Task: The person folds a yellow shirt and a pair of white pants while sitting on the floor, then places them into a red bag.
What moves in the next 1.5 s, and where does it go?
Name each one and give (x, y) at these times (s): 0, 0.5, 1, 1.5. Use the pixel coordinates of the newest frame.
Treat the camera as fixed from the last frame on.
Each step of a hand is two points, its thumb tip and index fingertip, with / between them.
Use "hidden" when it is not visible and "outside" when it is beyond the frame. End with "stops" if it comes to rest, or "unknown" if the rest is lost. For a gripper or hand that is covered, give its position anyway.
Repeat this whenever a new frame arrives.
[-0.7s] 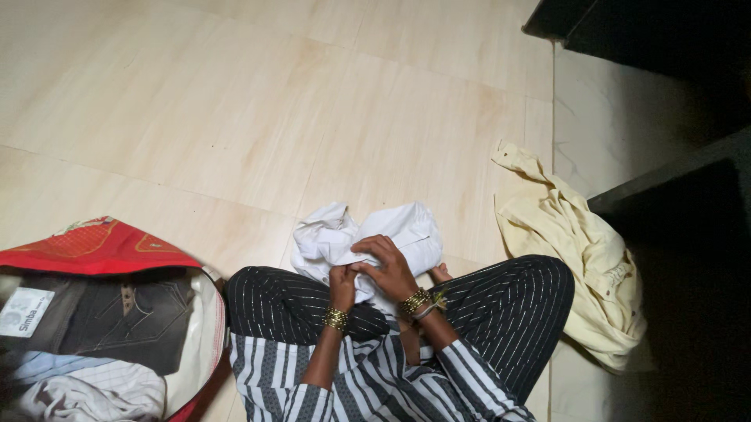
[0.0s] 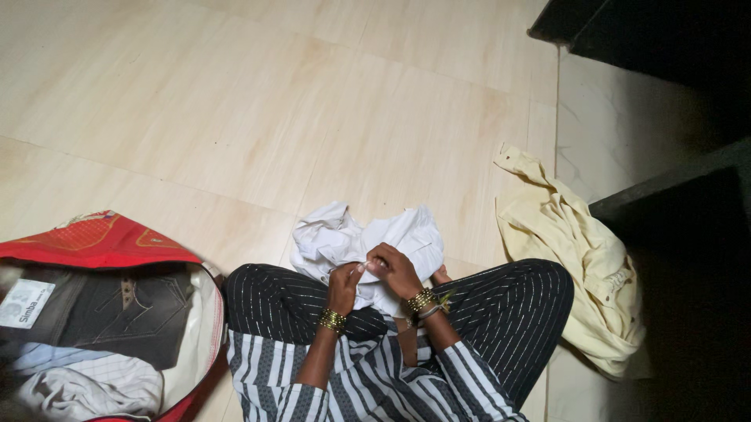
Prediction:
left hand: (362, 267)/(363, 270) (381, 277)/(383, 267) (365, 263)/(367, 263) (368, 264)/(362, 259)
right hand: (368, 265)/(371, 263) (382, 246)/(384, 245) (369, 265)/(370, 253) (372, 260)/(376, 258)

